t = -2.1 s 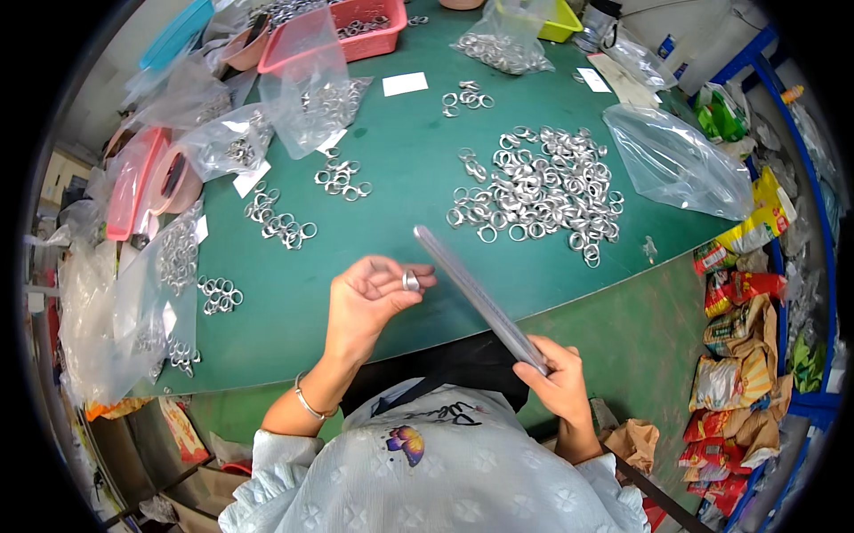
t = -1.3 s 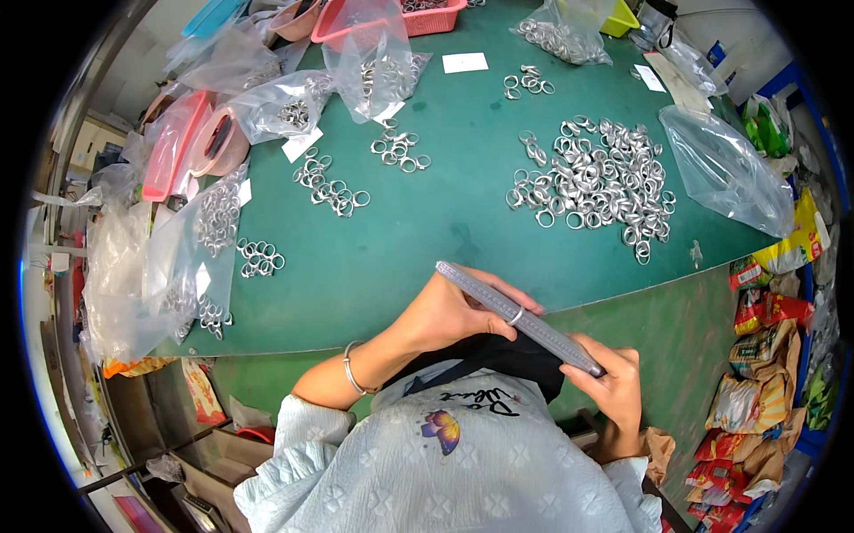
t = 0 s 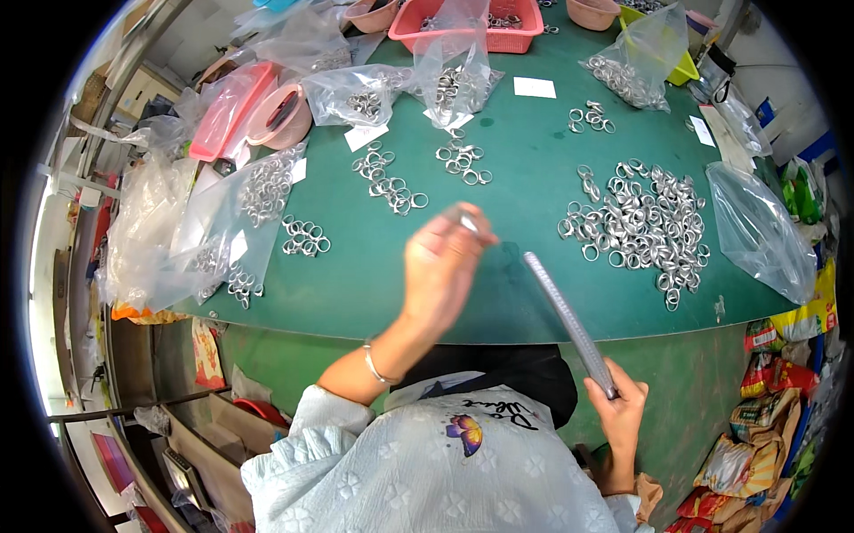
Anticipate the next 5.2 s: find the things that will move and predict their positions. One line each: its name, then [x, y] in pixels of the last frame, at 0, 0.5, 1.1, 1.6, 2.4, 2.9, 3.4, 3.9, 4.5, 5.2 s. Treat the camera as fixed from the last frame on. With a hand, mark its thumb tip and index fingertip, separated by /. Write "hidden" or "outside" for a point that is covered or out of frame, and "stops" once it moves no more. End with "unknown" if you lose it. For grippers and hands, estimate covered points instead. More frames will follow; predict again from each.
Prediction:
gray tapered ring sizing stick: [572, 325] [611, 310] [633, 312] [595, 299] [575, 320] [555, 322] [555, 316] [554, 315] [559, 303] [563, 308]
silver ring: [468, 223] [469, 200] [469, 182] stops
silver ring: [584, 172] [584, 172] [579, 176] [544, 225] [545, 253] [571, 333] [577, 335] [577, 330] [567, 309] [419, 213]
left hand: [471, 231]/[485, 216] [481, 193]/[479, 169] [572, 184]/[585, 170] [540, 235]/[545, 218] [539, 266]/[545, 251] [562, 352]/[577, 328] [561, 348]/[582, 331] [574, 349]/[586, 324] [565, 318]/[574, 307] [424, 226]/[419, 203]
right hand: [586, 383]/[598, 362] [610, 371]/[618, 353] [622, 368]/[627, 354] [594, 361]/[599, 343] [585, 375]/[595, 354] [576, 384]/[586, 361] [575, 381]/[586, 355] [575, 378]/[587, 352] [573, 364]/[589, 344] [576, 367]/[584, 349]

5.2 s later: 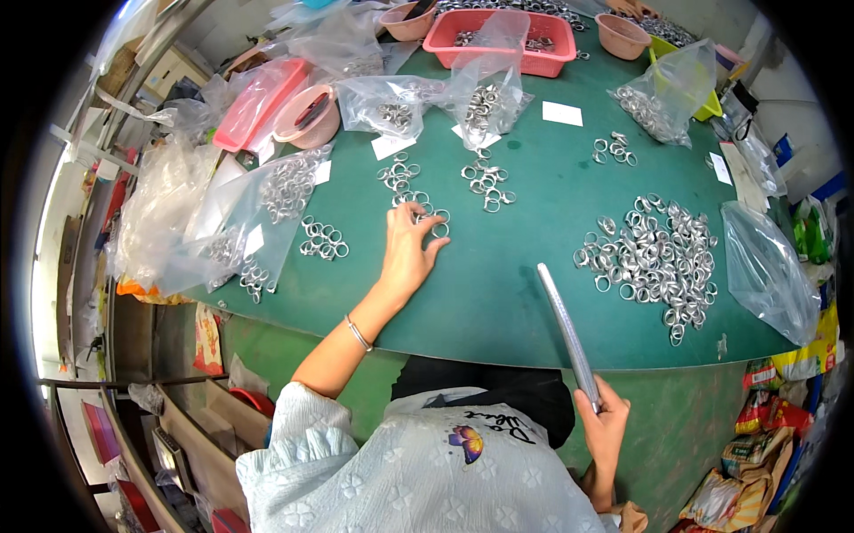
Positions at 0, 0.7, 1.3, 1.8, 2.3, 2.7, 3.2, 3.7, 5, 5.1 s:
gray tapered ring sizing stick: [570, 336] [632, 331] [592, 339] [577, 348] [567, 348] [567, 349] [566, 349] [582, 355] [582, 342] [577, 337]
silver ring: hidden [605, 221] [578, 268] [595, 374] [597, 379] [599, 378] [595, 374] [527, 254] [490, 247] [452, 250]
left hand: [443, 243]/[440, 220] [605, 231]/[607, 211] [569, 283]/[591, 264] [578, 372]/[587, 361] [576, 385]/[592, 362] [575, 389]/[594, 366] [577, 386]/[594, 365] [524, 260]/[533, 245] [491, 261]/[498, 242] [456, 262]/[460, 241]
right hand: [577, 394]/[586, 377] [616, 389]/[620, 376] [591, 397]/[602, 380] [584, 409]/[596, 389] [579, 411]/[594, 386] [580, 411]/[594, 387] [580, 409]/[592, 386] [588, 408]/[599, 393] [584, 394]/[591, 381] [579, 393]/[585, 380]

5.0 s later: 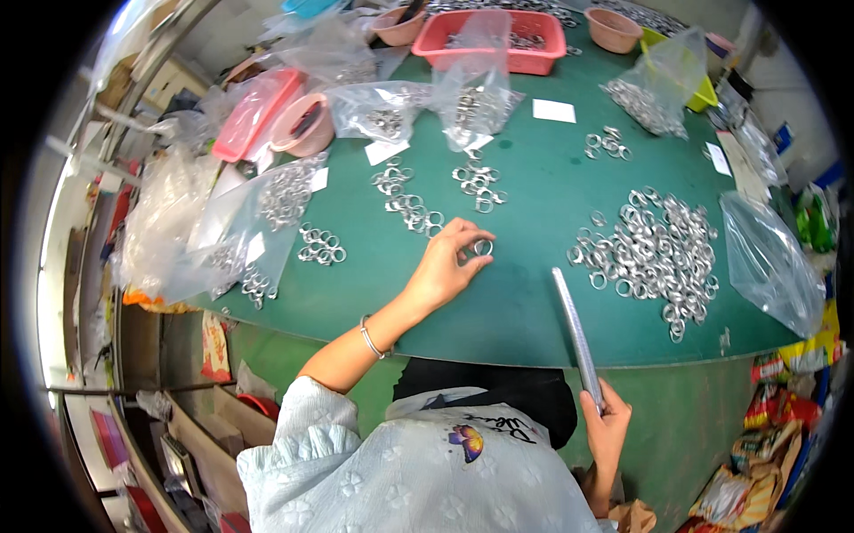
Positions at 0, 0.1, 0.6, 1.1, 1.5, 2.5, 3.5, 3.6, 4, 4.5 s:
gray tapered ring sizing stick: [580, 340] [576, 335] [572, 328] [574, 327] [577, 328] [650, 330] [578, 340] [577, 342] [567, 347] [562, 352]
silver ring: [483, 247] [445, 251] [375, 269] [396, 270] [491, 255] [592, 160] stops
silver ring: [598, 219] [598, 219] [598, 219] [598, 219] [598, 219] [599, 212] [574, 316] [578, 334] [574, 346] [574, 352]
left hand: [485, 261]/[492, 241] [450, 262]/[454, 242] [385, 277]/[379, 259] [404, 279]/[401, 260] [496, 267]/[500, 246] [601, 221]/[605, 211] [566, 305]/[577, 264] [573, 318]/[589, 296] [570, 360]/[585, 339] [571, 369]/[582, 344]
right hand: [583, 393]/[590, 379] [578, 392]/[585, 378] [575, 385]/[580, 370] [577, 384]/[580, 370] [579, 387]/[586, 370] [623, 387]/[630, 371] [577, 403]/[591, 382] [578, 403]/[592, 382] [577, 409]/[595, 386] [575, 411]/[592, 387]

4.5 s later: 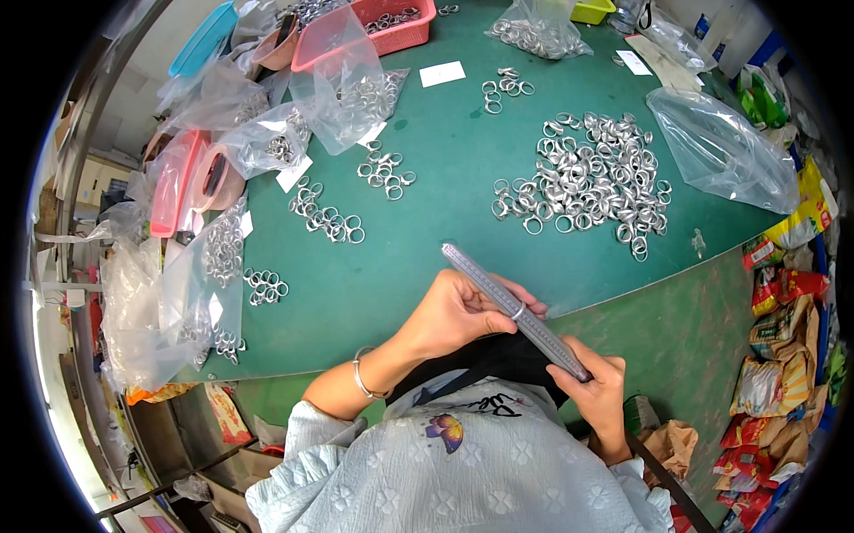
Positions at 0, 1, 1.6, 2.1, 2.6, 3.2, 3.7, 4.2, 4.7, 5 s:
gray tapered ring sizing stick: [516, 312] [519, 312] [511, 297] [518, 286] [507, 283] [501, 283] [580, 261] [611, 252] [611, 250] [534, 285]
silver ring: [518, 312] [520, 310] [467, 269] [374, 273] [302, 317] [246, 346] stops
silver ring: hidden hidden hidden hidden hidden hidden hidden hidden [529, 212] [478, 209]
small bunch of silver rings: hidden [513, 200] [513, 200] [513, 200] [513, 200] [513, 200] [539, 201] [522, 216] [515, 216] [510, 216]
left hand: [520, 330]/[528, 299] [521, 327]/[527, 298] [461, 277]/[470, 254] [384, 280]/[378, 264] [311, 318]/[299, 310] [320, 316]/[306, 312] [524, 225]/[539, 187] [558, 212]/[567, 188] [519, 208]/[525, 197] [467, 211]/[475, 190]
right hand: [552, 367]/[560, 338] [552, 366]/[561, 337] [541, 355]/[549, 325] [543, 341]/[552, 317] [536, 335]/[542, 310] [528, 336]/[536, 312] [573, 326]/[583, 308] [592, 315]/[602, 297] [592, 319]/[602, 300] [556, 346]/[566, 320]

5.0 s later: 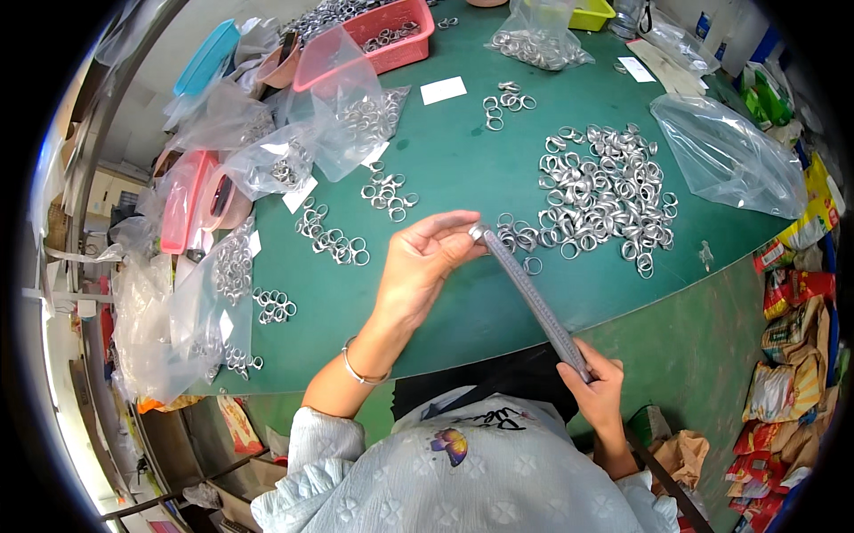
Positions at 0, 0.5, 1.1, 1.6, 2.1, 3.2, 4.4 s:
gray tapered ring sizing stick: [538, 305] [521, 305] [516, 314] [516, 317] [520, 321] [521, 306] [516, 306]
silver ring: [478, 233] [519, 301] [515, 312] [509, 315] [391, 262] [294, 307] [354, 280]
left hand: [467, 236]/[475, 213] [521, 314]/[526, 287] [517, 332]/[522, 299] [513, 332]/[521, 304] [420, 265]/[428, 245] [311, 307]/[297, 298] [379, 284]/[367, 268]
right hand: [560, 365]/[571, 340] [550, 365]/[561, 336] [547, 372]/[558, 343] [549, 372]/[558, 342] [548, 370]/[554, 342] [546, 362]/[552, 335] [542, 360]/[548, 333]

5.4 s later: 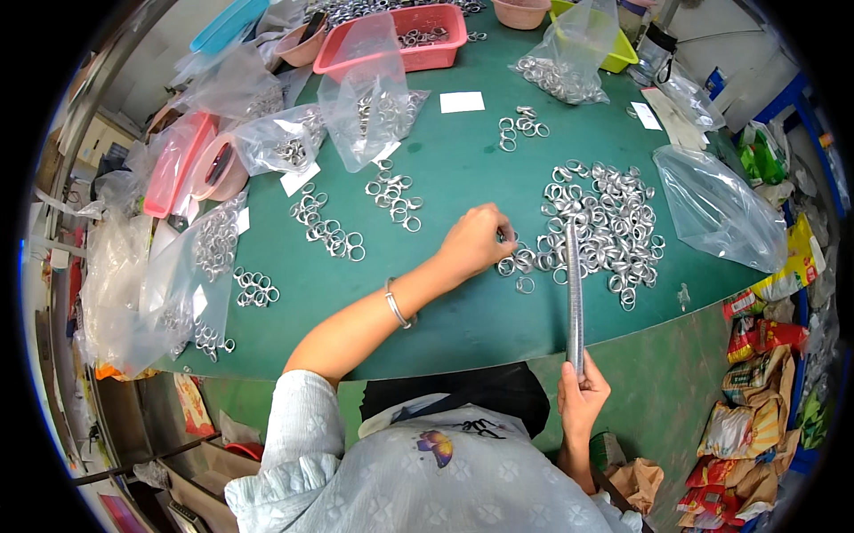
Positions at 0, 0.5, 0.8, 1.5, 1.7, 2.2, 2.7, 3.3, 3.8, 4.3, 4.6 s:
gray tapered ring sizing stick: [575, 301] [530, 324] [521, 329] [512, 333] [513, 333] [509, 338] [509, 343] [530, 331] [528, 323] [526, 320] [516, 322]
silver ring: [507, 236] [493, 263] [519, 331] [513, 334] [516, 334] [515, 341] [514, 345] [530, 340] [526, 331] [521, 325] [511, 327]
left hand: [511, 246]/[502, 239] [483, 273]/[494, 251] [509, 341]/[519, 318] [513, 352]/[525, 322] [514, 353]/[528, 322] [513, 360]/[524, 329] [515, 362]/[525, 333] [525, 357]/[541, 328] [518, 343]/[536, 319] [512, 338]/[529, 314] [506, 340]/[522, 316]
right hand: [564, 365]/[573, 343] [542, 381]/[552, 357] [543, 386]/[553, 358] [538, 390]/[549, 361] [538, 390]/[549, 361] [537, 391]/[547, 362] [536, 393]/[546, 364] [533, 387]/[552, 358] [530, 384]/[551, 354] [528, 383]/[545, 353] [525, 382]/[539, 353]

